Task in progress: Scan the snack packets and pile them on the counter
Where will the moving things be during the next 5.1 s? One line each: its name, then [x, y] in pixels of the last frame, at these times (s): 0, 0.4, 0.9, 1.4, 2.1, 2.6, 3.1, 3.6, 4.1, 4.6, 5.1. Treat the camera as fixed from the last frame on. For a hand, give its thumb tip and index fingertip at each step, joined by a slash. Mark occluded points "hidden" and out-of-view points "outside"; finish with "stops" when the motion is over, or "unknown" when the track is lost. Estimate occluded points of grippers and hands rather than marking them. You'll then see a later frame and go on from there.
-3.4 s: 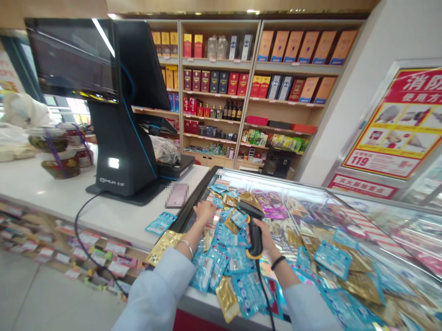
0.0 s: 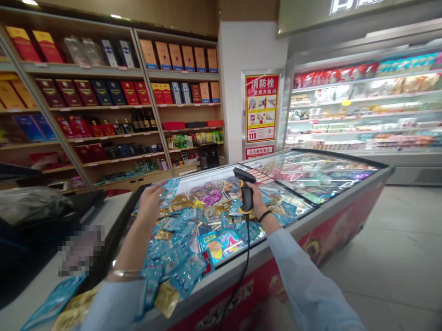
black barcode scanner: [246, 188] [284, 198] [286, 201] [287, 201] [288, 203] [252, 188] [187, 208] [183, 217] [184, 216] [179, 222] [179, 222]
blue snack packet: [168, 190] [236, 201] [241, 206] [244, 206] [242, 209] stops
left hand: [168, 189]/[168, 182] [237, 199]/[234, 191] [242, 205]/[239, 199] [245, 205]/[241, 199] [236, 201]/[231, 200] [194, 183]/[193, 181] [124, 213]/[131, 219] [158, 230]/[150, 241] [130, 217]/[130, 225] stops
right hand: [246, 182]/[242, 187] [285, 192]/[281, 197] [287, 195]/[283, 200] [287, 195]/[283, 199] [289, 197]/[284, 199] [253, 184]/[248, 185] [184, 202]/[182, 207] [181, 210]/[179, 217] [180, 207]/[181, 217] [174, 214]/[176, 223] [175, 214]/[176, 226]

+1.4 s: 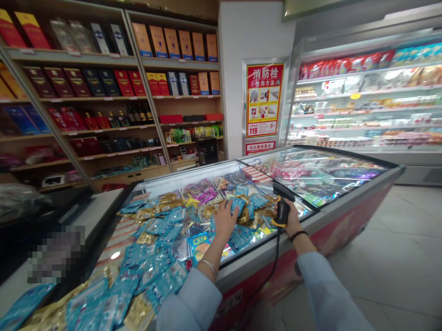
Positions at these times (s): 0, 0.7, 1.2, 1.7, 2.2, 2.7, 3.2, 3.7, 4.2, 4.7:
black barcode scanner: [283, 204] [284, 206] [243, 190] [171, 209] [168, 219] [167, 219] [160, 226] [160, 226] [162, 226] [211, 196]
blue snack packet: hidden hidden hidden hidden hidden [129, 210] [126, 209] [126, 210] [127, 209] [136, 185]
left hand: [237, 207]/[233, 200] [228, 203]/[223, 200] [175, 184]/[176, 181] [100, 215]/[111, 220] [142, 232]/[133, 243] [108, 218]/[109, 227] [105, 219]/[107, 228] [107, 219]/[107, 229] [105, 219]/[107, 228] [118, 191]/[119, 201]
right hand: [283, 197]/[279, 201] [286, 199]/[280, 202] [244, 186]/[238, 187] [168, 203]/[166, 209] [166, 211]/[164, 218] [163, 209]/[164, 219] [154, 218]/[157, 227] [155, 218]/[157, 230] [157, 215]/[155, 221] [210, 188]/[205, 193]

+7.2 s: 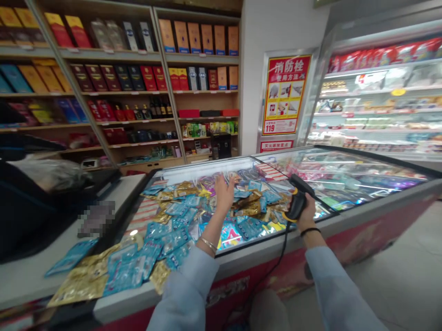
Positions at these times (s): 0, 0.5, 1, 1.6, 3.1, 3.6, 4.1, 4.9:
black barcode scanner: [298, 197] [212, 182] [185, 202] [183, 204] [277, 195] [283, 200] [284, 198] [188, 197]
gold snack packet: hidden hidden [161, 214] [147, 195] [226, 189] [242, 198] stops
left hand: [231, 176]/[222, 171] [143, 176]/[146, 176] [168, 217]/[155, 221] [139, 198]/[138, 193] [217, 190]/[218, 182] [236, 200]/[231, 194] [230, 190]/[225, 186] [160, 202]/[158, 204]
right hand: [305, 190]/[291, 190] [211, 174]/[205, 178] [179, 195]/[181, 201] [178, 196]/[179, 202] [276, 187]/[271, 189] [283, 192]/[275, 194] [282, 191]/[274, 190] [185, 188]/[185, 194]

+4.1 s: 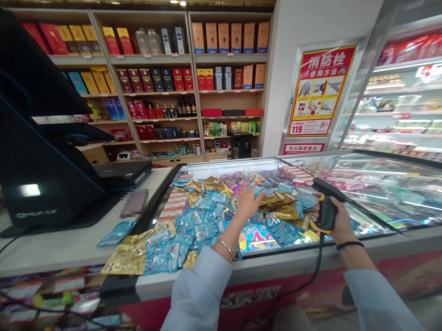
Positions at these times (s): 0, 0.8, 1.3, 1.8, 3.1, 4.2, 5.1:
black barcode scanner: [327, 205] [217, 192] [215, 198] [216, 196] [215, 197] [234, 183] [337, 206]
gold snack packet: hidden [191, 201] [193, 196] hidden [183, 180] hidden [263, 194]
left hand: [262, 190]/[255, 186] [188, 195]/[185, 197] [195, 200]/[187, 194] unknown
right hand: [326, 197]/[314, 196] [214, 183]/[213, 189] [211, 188]/[210, 195] [213, 186]/[214, 194] [210, 187]/[211, 195] [231, 176]/[229, 182] [339, 200]/[330, 201]

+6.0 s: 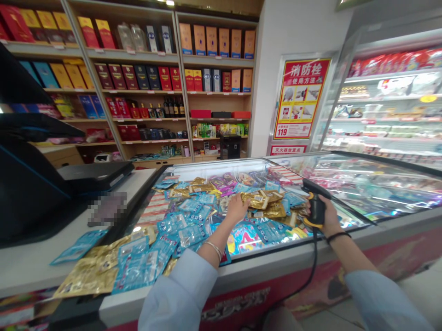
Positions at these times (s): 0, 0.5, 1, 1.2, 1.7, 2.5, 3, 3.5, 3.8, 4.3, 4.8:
black barcode scanner: [316, 202] [316, 202] [317, 203] [316, 202] [311, 194] [209, 197] [207, 198] [202, 201] [202, 201] [202, 200] [208, 196]
blue snack packet: hidden hidden hidden hidden hidden [192, 205] [178, 194] [161, 187] [163, 186] [162, 186] [162, 182]
left hand: [249, 199]/[242, 194] [248, 199]/[240, 194] [249, 200]/[242, 195] [248, 200]/[241, 194] [245, 195]/[238, 190] [187, 202]/[179, 209] [170, 191]/[171, 191] [168, 194]/[157, 178] [167, 194]/[162, 177] [167, 193]/[161, 176] [166, 191]/[158, 173]
right hand: [316, 195]/[310, 199] [317, 196]/[310, 199] [316, 196]/[310, 198] [316, 196]/[310, 198] [309, 187]/[302, 190] [204, 187]/[203, 193] [203, 189]/[203, 196] [197, 192]/[199, 199] [196, 194]/[199, 201] [196, 194]/[199, 202] [204, 188]/[206, 195]

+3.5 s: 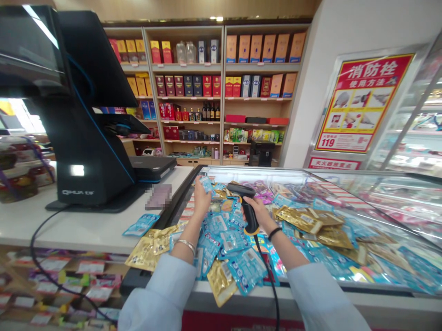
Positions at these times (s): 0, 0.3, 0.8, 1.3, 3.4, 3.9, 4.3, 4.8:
black barcode scanner: [247, 207] [248, 207] [249, 206] [255, 203] [289, 207] [291, 203] [268, 194] [243, 202]
blue snack packet: [206, 185] [208, 184] [207, 184] [208, 180] [296, 212] stops
right hand: [243, 197]/[243, 204] [243, 199]/[244, 206] [244, 199]/[245, 207] [253, 193]/[252, 202] [271, 209]/[267, 204] [276, 197]/[284, 202] [263, 184]/[260, 188] [237, 192]/[235, 198]

